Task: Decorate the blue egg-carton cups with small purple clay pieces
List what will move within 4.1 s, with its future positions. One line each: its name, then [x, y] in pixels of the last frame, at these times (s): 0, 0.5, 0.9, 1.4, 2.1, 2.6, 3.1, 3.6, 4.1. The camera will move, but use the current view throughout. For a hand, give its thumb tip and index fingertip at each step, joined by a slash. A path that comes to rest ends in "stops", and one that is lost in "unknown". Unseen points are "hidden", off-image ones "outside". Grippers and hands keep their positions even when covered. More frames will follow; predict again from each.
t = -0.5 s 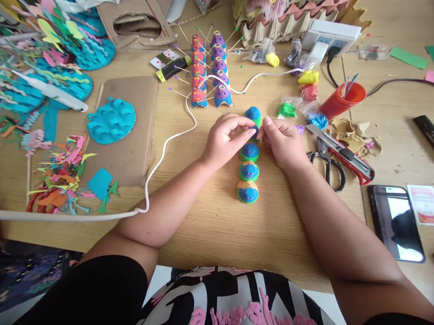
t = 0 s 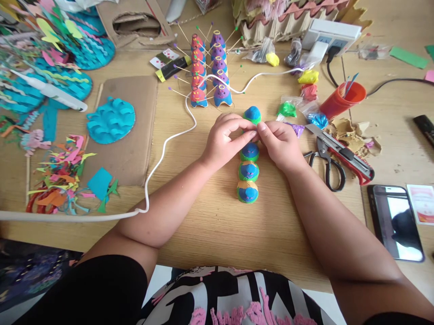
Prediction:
small purple clay piece: [256, 128] [255, 126] [255, 125] [256, 128] [255, 124] [255, 121] [255, 120] [260, 121] [263, 121]
left hand: [256, 130]/[254, 130] [255, 125]/[250, 129] [253, 124]/[250, 126] [253, 128]/[250, 128] [252, 125]/[250, 122] [249, 122]/[249, 120] [243, 119]/[247, 116] [251, 114]/[255, 110] [258, 118]/[262, 120]
right hand: [256, 122]/[255, 141] [264, 114]/[257, 133] [257, 120]/[259, 131] [259, 121]/[257, 132] [261, 118]/[262, 132] [259, 118]/[264, 126] [262, 120]/[267, 125] [264, 120]/[269, 129] [264, 120]/[271, 134]

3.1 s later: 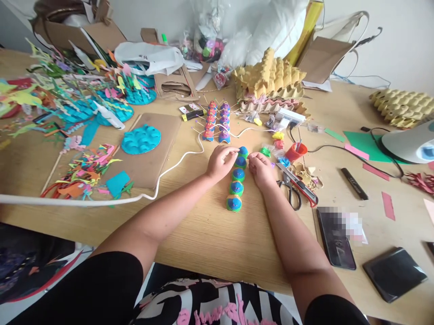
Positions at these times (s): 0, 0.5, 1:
left hand: [236, 153]/[239, 151] [241, 151]/[244, 148] [246, 154]/[248, 155]

